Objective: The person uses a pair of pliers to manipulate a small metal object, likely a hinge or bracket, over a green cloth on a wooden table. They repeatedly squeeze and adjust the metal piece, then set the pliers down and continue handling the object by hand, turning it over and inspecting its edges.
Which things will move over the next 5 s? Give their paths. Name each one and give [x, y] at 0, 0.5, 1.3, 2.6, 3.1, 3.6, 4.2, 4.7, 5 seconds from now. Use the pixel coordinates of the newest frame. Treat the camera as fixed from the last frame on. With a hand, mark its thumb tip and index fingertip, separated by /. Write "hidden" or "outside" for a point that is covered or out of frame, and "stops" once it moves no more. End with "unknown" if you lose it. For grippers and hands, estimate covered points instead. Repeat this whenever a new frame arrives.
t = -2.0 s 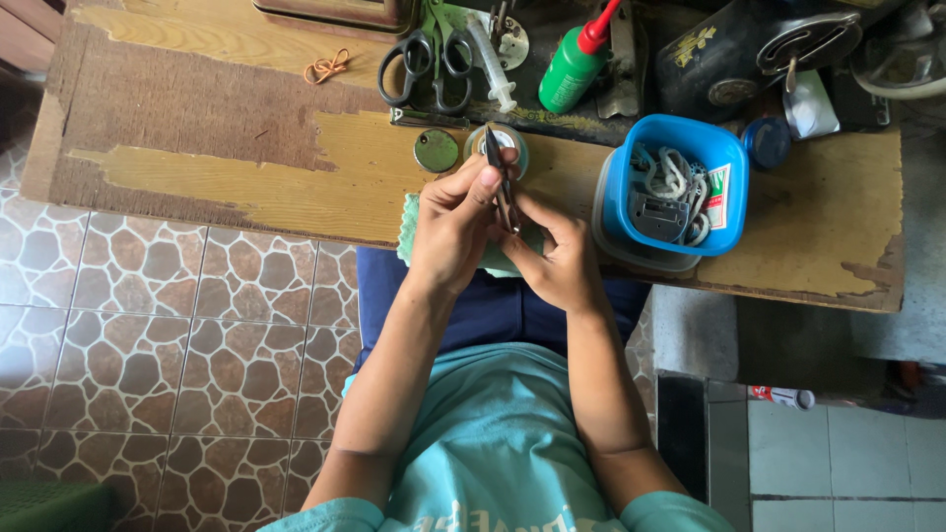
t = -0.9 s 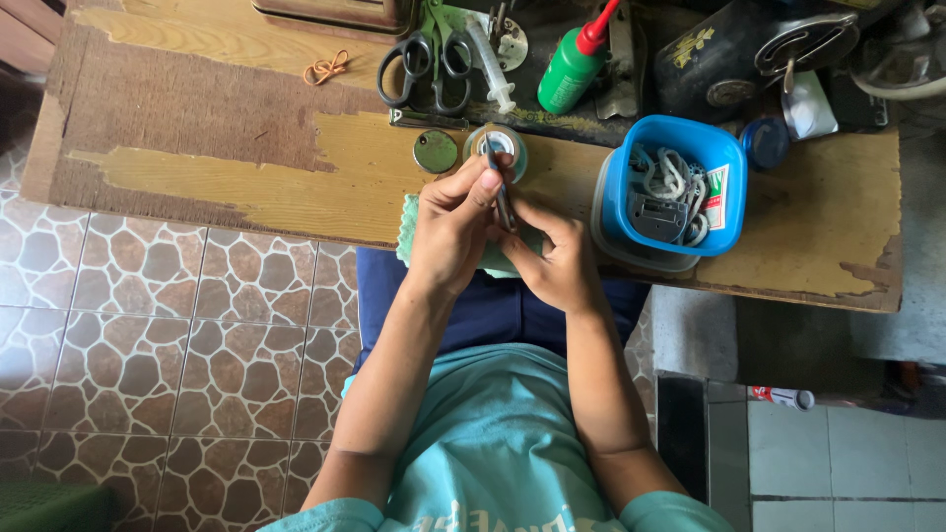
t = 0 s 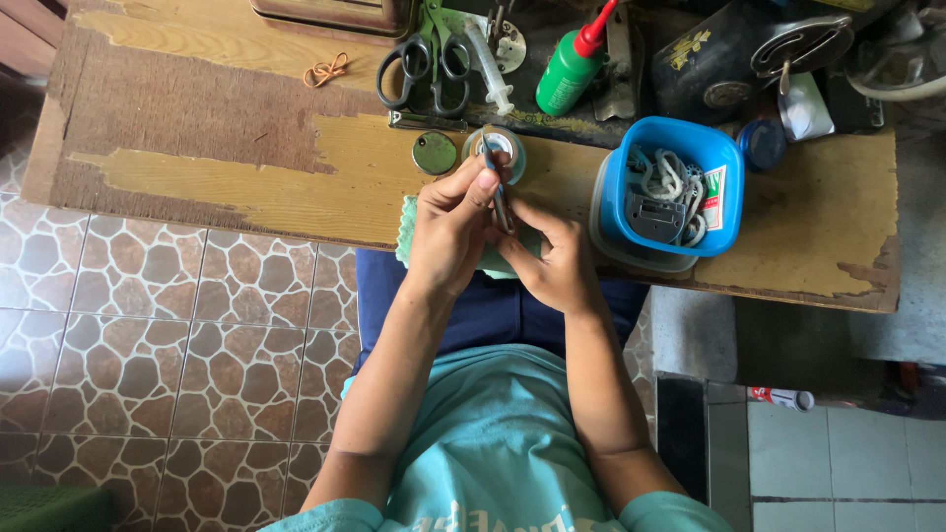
left hand: [488, 176]/[507, 160] [490, 177]/[509, 159] [487, 178]/[498, 146] [481, 172]/[501, 161] [474, 167]/[495, 144] [477, 175]/[498, 171] stops
right hand: [492, 235]/[496, 198] [494, 235]/[498, 195] [496, 228]/[496, 189] [497, 226]/[498, 188] [497, 228]/[498, 186] [515, 215]/[497, 205] [516, 219]/[505, 206] [525, 214]/[513, 195] [525, 214]/[513, 194]

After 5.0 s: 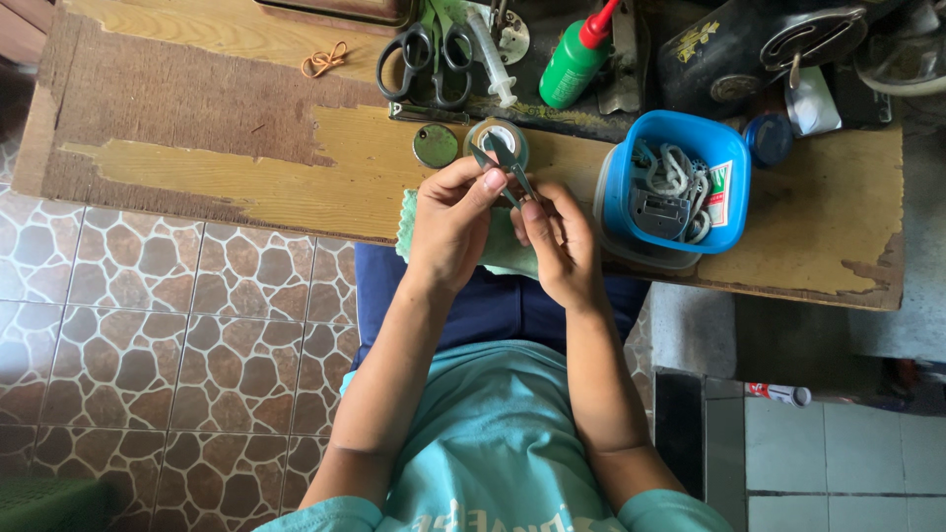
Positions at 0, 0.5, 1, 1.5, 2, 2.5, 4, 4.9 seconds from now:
metal thread snips: [508, 173] [509, 171] [514, 173] [517, 171] [530, 160] [516, 169] [511, 174] [510, 174]
left hand: [492, 179]/[506, 167] [493, 176]/[502, 160] [494, 171]/[506, 152] [497, 172]/[505, 160] [503, 177]/[507, 149] [511, 185]/[515, 143] [504, 184]/[510, 153] [502, 182]/[510, 153]
right hand: [528, 208]/[516, 187] [527, 207]/[525, 180] [521, 207]/[538, 172] [520, 203]/[527, 170] [534, 198]/[527, 161] [526, 207]/[521, 179] stops

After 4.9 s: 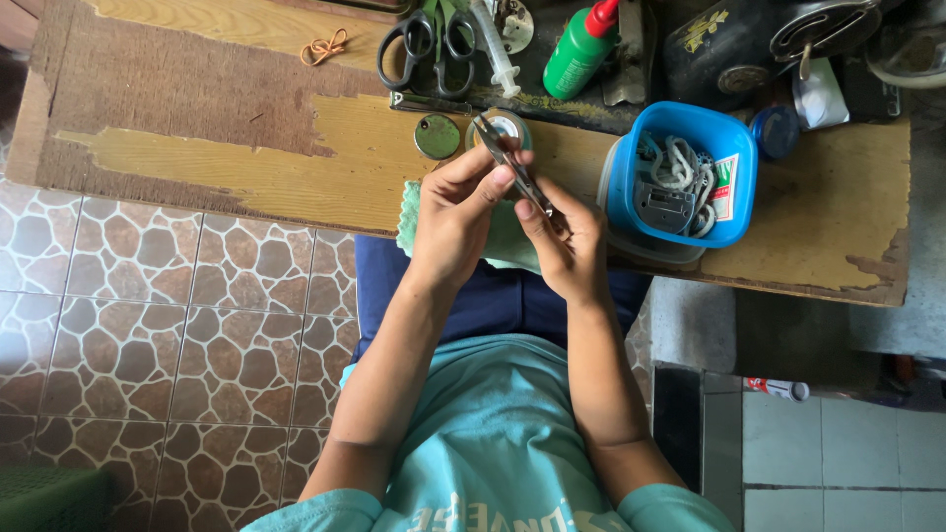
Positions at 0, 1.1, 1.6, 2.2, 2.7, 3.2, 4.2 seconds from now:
left hand: [504, 174]/[513, 144] [482, 168]/[493, 141] [482, 170]/[494, 142] [484, 167]/[495, 145] [496, 177]/[499, 151] [501, 178]/[505, 137] [502, 182]/[508, 156]
right hand: [521, 202]/[519, 173] [517, 206]/[516, 174] [517, 206]/[516, 174] [542, 198]/[512, 197] [547, 195]/[533, 166] [537, 201]/[531, 164] [534, 203]/[525, 176]

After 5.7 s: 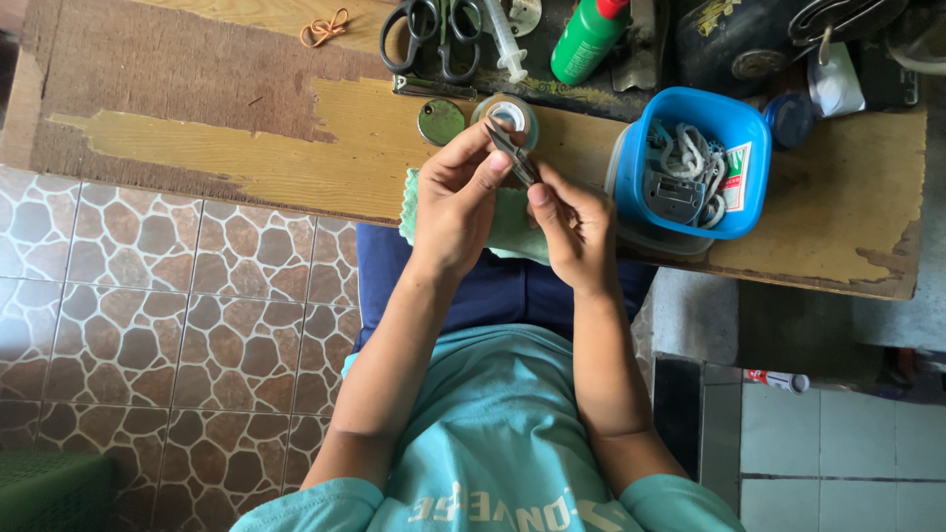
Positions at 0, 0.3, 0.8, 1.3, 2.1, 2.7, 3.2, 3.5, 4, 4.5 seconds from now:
metal thread snips: [517, 160] [516, 162] [515, 161] [516, 165] [525, 161] [528, 159] [530, 180] [531, 180] [528, 179] [530, 171]
left hand: [500, 160]/[506, 123] [500, 164]/[503, 130] [499, 160]/[507, 126] [500, 160]/[511, 136] [499, 160]/[502, 125] [502, 157]/[501, 138] [513, 182]/[524, 153] [512, 183]/[521, 149] [504, 171]/[511, 142] [505, 171]/[512, 131]
right hand: [534, 190]/[528, 158] [532, 192]/[526, 159] [529, 194]/[528, 159] [529, 193]/[527, 160] [552, 184]/[518, 184] [547, 182]/[528, 176] [567, 188]/[533, 192] [568, 190]/[534, 193] [530, 203]/[524, 183] [533, 201]/[527, 171]

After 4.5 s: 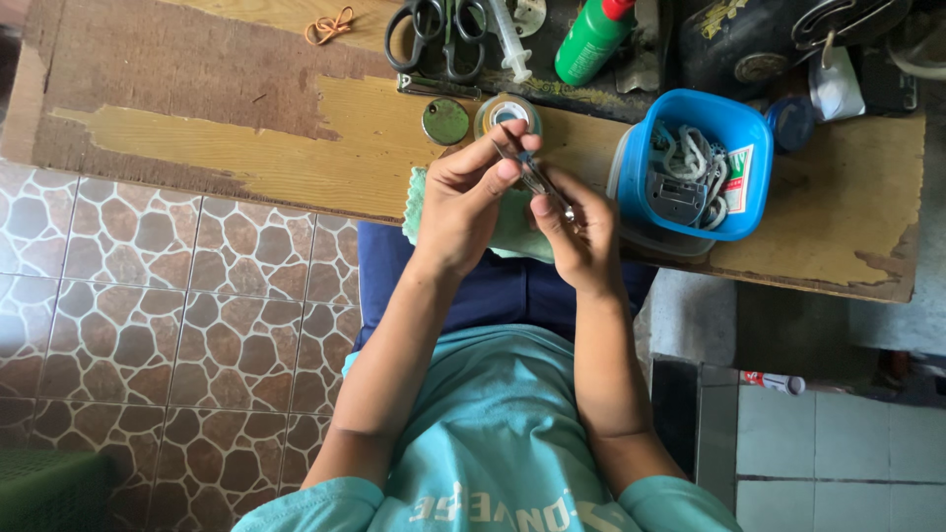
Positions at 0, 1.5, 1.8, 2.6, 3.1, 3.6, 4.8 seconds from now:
metal thread snips: [535, 173] [384, 130] [377, 130] [375, 140] stops
semicircular metal needle plate: [676, 199] [676, 199] [676, 199] [676, 199] [676, 199] [655, 190] [600, 217]
left hand: [510, 172]/[517, 133] [328, 136]/[311, 117] [355, 150]/[343, 133] [386, 158]/[378, 132] [599, 198]/[615, 178] [628, 198]/[637, 171] [555, 180]/[568, 219]
right hand: [538, 202]/[531, 173] [394, 158]/[408, 127] [383, 157]/[394, 124] [412, 193]/[417, 172] [661, 193]/[675, 171] [659, 186]/[694, 173] [606, 220]/[635, 206]

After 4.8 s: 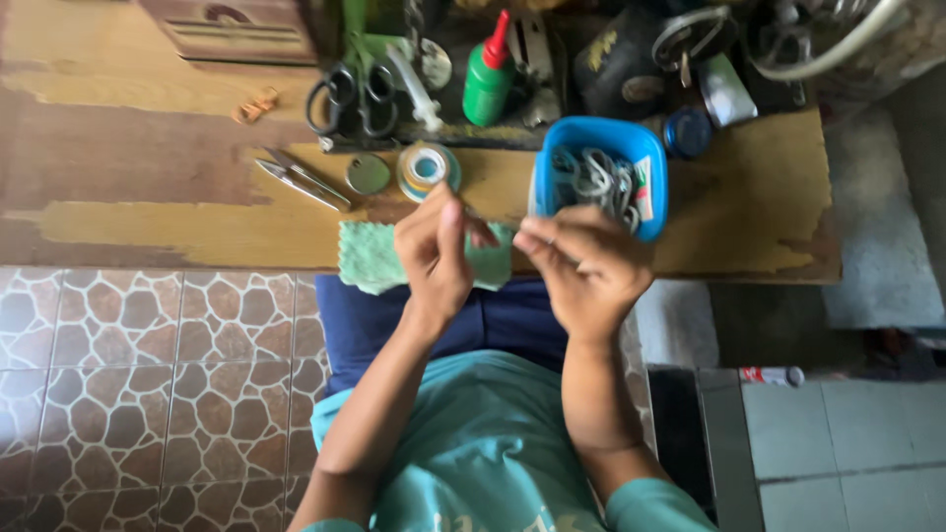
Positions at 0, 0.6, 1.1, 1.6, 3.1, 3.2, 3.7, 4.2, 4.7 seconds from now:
semicircular metal needle plate: [503, 231] [433, 181] [441, 191] [440, 183] [446, 187] [454, 187] [466, 165] [438, 199] [440, 190]
left hand: [457, 200]/[484, 235] [428, 191]/[417, 209] [436, 198]/[419, 183] [431, 198]/[400, 162] [453, 216]/[433, 156] [466, 231]/[440, 151] [461, 209]/[439, 164] [432, 211]/[423, 194] [423, 206]/[418, 178]
right hand: [517, 231]/[536, 214] [462, 212]/[473, 174] [463, 202]/[463, 187] [465, 199]/[459, 173] [470, 204]/[470, 190] [480, 204]/[478, 186] [469, 193]/[478, 178] [459, 205]/[460, 193] [465, 198]/[457, 180]

